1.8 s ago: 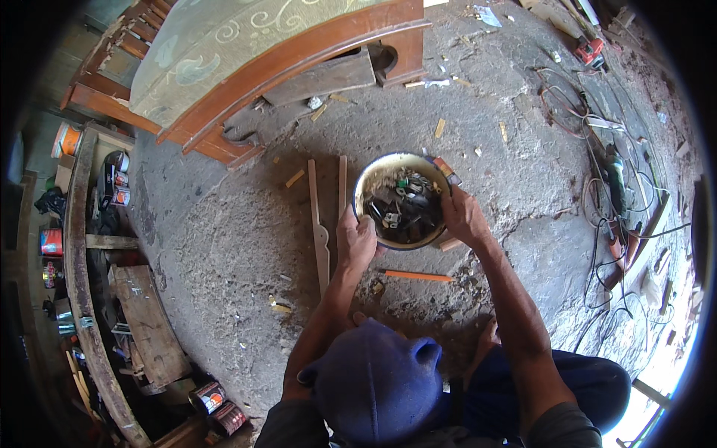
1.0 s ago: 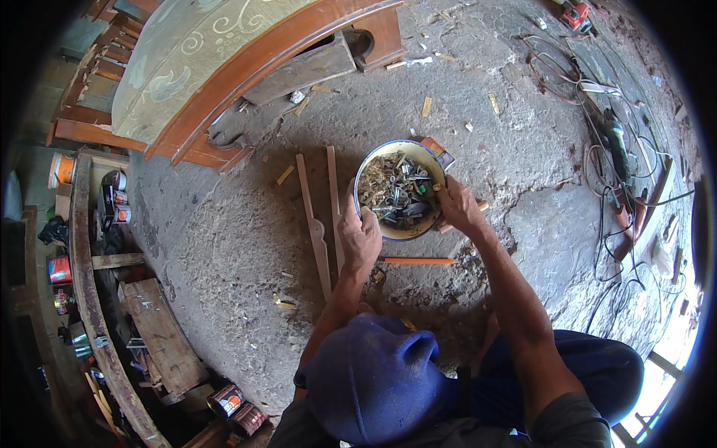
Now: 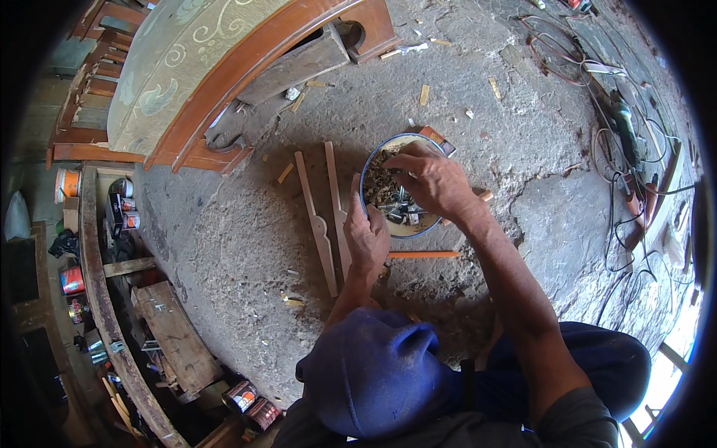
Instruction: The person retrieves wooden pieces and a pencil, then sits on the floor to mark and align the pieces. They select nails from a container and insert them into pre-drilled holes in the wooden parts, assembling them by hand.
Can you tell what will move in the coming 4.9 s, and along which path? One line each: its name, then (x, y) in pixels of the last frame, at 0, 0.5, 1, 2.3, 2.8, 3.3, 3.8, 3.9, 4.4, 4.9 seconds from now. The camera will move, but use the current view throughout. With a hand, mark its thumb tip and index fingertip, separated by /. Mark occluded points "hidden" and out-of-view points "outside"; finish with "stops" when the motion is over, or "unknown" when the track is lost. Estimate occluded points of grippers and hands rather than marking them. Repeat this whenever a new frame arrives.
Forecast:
left hand: (368, 210)/(359, 175) (368, 203)/(355, 169) (357, 192)/(356, 168) (368, 204)/(358, 176) (368, 205)/(355, 176) (371, 205)/(356, 173) stops
right hand: (401, 177)/(393, 166) (401, 165)/(400, 161) (426, 142)/(421, 141) (399, 223)/(387, 218) (442, 167)/(433, 165) (410, 180)/(396, 176) (426, 152)/(415, 151) (427, 151)/(417, 149) (421, 174)/(415, 164) (408, 196)/(394, 188)

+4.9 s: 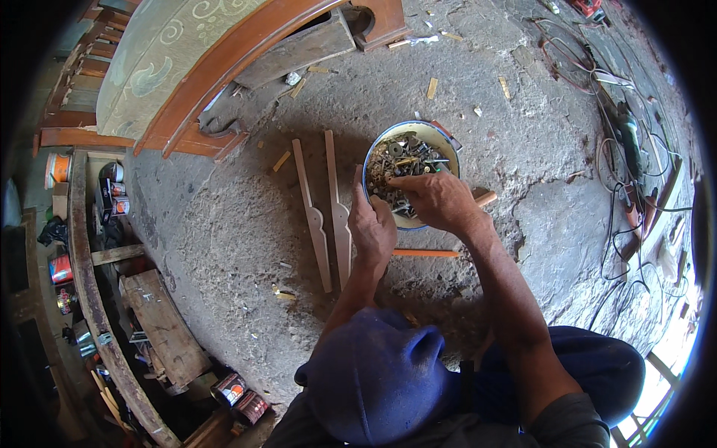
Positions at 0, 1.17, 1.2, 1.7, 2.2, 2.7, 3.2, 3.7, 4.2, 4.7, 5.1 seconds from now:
enamel bowl of nails and hardware: (411, 170) (413, 180) (412, 176) (412, 177) (411, 175) (411, 176) (406, 177) (408, 176) (406, 175) (386, 169) (393, 169)
left hand: (375, 198)/(359, 167) (380, 204)/(364, 170) (381, 201)/(362, 167) (380, 201)/(365, 168) (377, 199)/(361, 167) (382, 198)/(363, 169) (377, 203)/(360, 174) (378, 198)/(363, 167) (379, 195)/(361, 164) (365, 190)/(360, 168) (322, 221)/(305, 212)
right hand: (411, 192)/(396, 182) (412, 179)/(394, 176) (414, 178)/(396, 175) (414, 156)/(401, 142) (399, 180)/(381, 170) (418, 163)/(407, 147) (432, 155)/(421, 151) (415, 151)/(415, 151) (420, 151)/(423, 149) (409, 143)/(413, 145) (395, 170)/(393, 167)

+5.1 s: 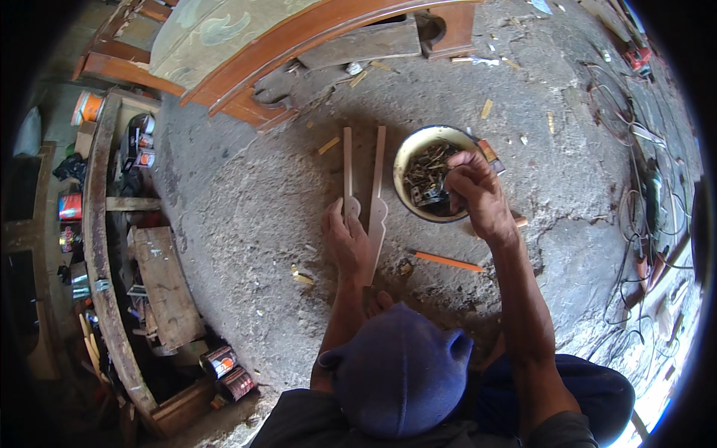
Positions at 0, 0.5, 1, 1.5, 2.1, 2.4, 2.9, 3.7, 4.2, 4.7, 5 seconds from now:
shaped wooden strip with hole: (351, 207) (356, 208) (330, 174) (322, 65) (483, 7) (535, 27) (509, 40) (514, 63) (501, 10) outside outside
shaped wooden strip with hole: (378, 208) (381, 208) (341, 177) (378, 78) (458, 29) (503, 39) (489, 55) (489, 79) (476, 30) outside outside
small dark nail: hidden hidden hidden hidden hidden hidden (565, 76) (540, 77) (584, 90) hidden hidden
left hand: (358, 212)/(343, 199) (366, 229)/(348, 218) (345, 199)/(333, 190) (324, 102)/(324, 78) (503, 61)/(475, 16) (537, 62)/(523, 36) (504, 82)/(494, 30) (501, 104)/(505, 47) (497, 63)/(476, 5) (523, 3)/outside outside
right hand: (446, 177)/(445, 174) (383, 240)/(390, 222) (355, 212)/(350, 190) (401, 114)/(369, 109) (532, 79)/(512, 57) (582, 89)/(581, 73) (580, 88)/(575, 66) (539, 96)/(542, 77) (586, 108)/(580, 93) (451, 140)/(443, 139) (450, 168)/(442, 170)

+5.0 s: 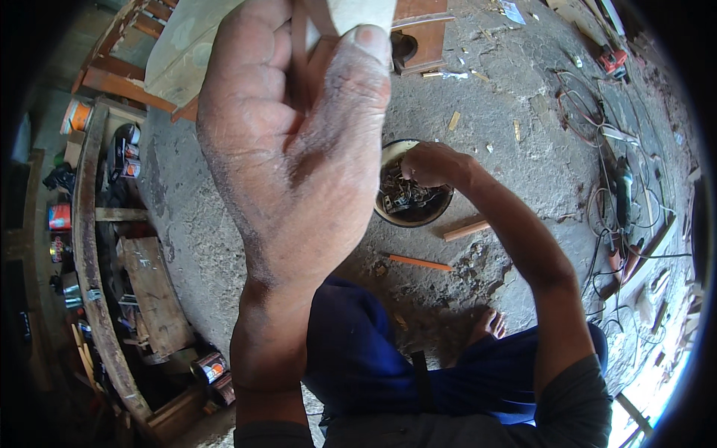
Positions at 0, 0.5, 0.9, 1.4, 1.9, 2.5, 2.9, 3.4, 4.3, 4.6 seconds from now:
shaped wooden strip with hole: (311, 22) (247, 64) (288, 47) (305, 50) (296, 52) (286, 41) (261, 56) (263, 56) (267, 56) (259, 14)
shaped wooden strip with hole: (358, 13) (289, 38) (340, 25) (338, 32) (331, 32) (329, 19) (291, 33) (290, 35) (293, 35) (287, 10)
left hand: (372, 54)/outside (299, 88)/(273, 15) (330, 78)/(304, 17) (350, 73)/(326, 19) (339, 75)/(318, 23) (317, 63)/(298, 22) (296, 71)/(281, 30) (296, 76)/(279, 38) (294, 52)/(282, 24) (299, 39)/(281, 13)
right hand: (419, 177)/(412, 179) (422, 171)/(417, 169) (414, 170)/(411, 167) (430, 188)/(426, 185) (429, 189)/(429, 186) (420, 153)/(418, 148) (415, 160)/(411, 154) (410, 158)/(412, 156) (394, 156)/(390, 158) (388, 117)/(381, 116)

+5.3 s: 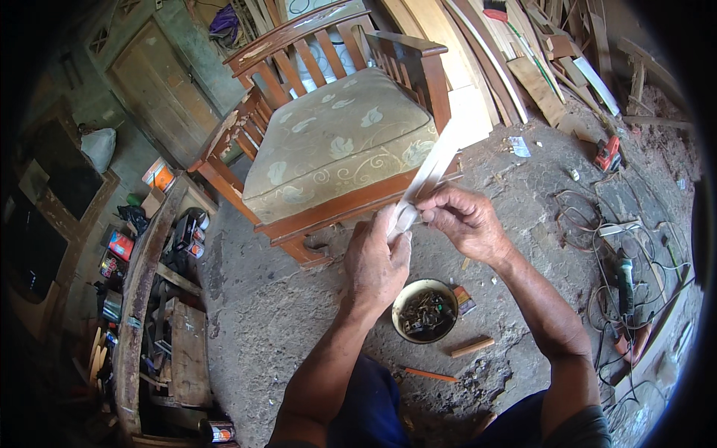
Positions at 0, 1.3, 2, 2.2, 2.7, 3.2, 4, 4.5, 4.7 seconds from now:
shaped wooden strip with hole: (398, 213) (382, 203) (384, 202) (382, 204) (367, 195) (371, 199) (338, 211) (331, 222) (335, 225)
shaped wooden strip with hole: (408, 216) (393, 203) (395, 204) (392, 205) (378, 200) (384, 198) (355, 208) (350, 216) (354, 217)
thin metal nail: (418, 208) (404, 205) (401, 212) (399, 211) (389, 201) (392, 207) hidden hidden hidden
left hand: (401, 237)/(392, 208) (396, 222)/(390, 199) (397, 226)/(386, 197) (394, 227)/(381, 197) (383, 222)/(366, 197) (386, 225)/(371, 197) (359, 224)/(346, 198) stops
right hand: (425, 218)/(418, 210) (414, 218)/(413, 210) (407, 222)/(404, 214) (404, 220)/(404, 216) (405, 214)/(409, 212) (397, 213)/(404, 218) (427, 282)/(423, 279) (440, 287)/(439, 286) (447, 292)/(443, 293)

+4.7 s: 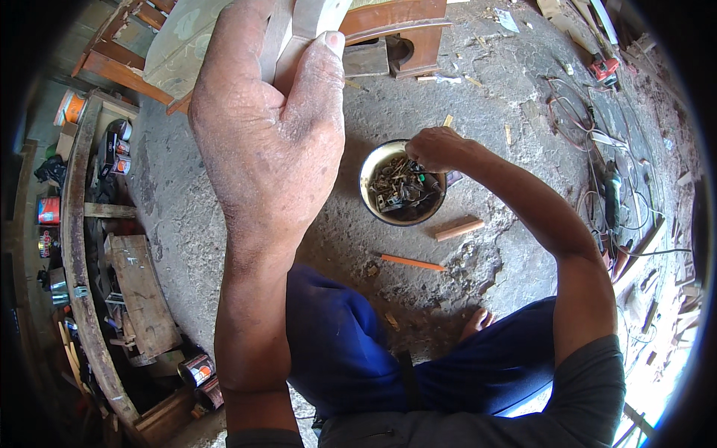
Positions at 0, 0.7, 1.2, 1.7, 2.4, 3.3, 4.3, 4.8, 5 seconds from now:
shaped wooden strip with hole: (276, 34) (290, 33) (287, 14) (321, 13) (345, 19) (355, 16) (357, 32) stops
shaped wooden strip with hole: (319, 16) (330, 17) (322, 8) (342, 20) (371, 25) (373, 12) (375, 31) stops
long metal nail: hidden hidden (397, 141) (392, 55) (402, 20) (411, 0) (368, 6) stops
left hand: (331, 33)/outside (329, 39)/outside (329, 43)/(301, 6) (344, 48)/(327, 10) (378, 48)/(363, 12) (352, 64)/(331, 7) (356, 72)/(350, 13) (354, 79)/(346, 10) (356, 73)/(351, 12)
right hand: (426, 159)/(421, 159) (419, 161)/(418, 161) (411, 138)/(412, 136) (438, 43)/(447, 30) (451, 48)/(438, 18) (435, 6)/outside (408, 50)/(400, 34) (411, 48)/(407, 34) (411, 50)/(407, 36)

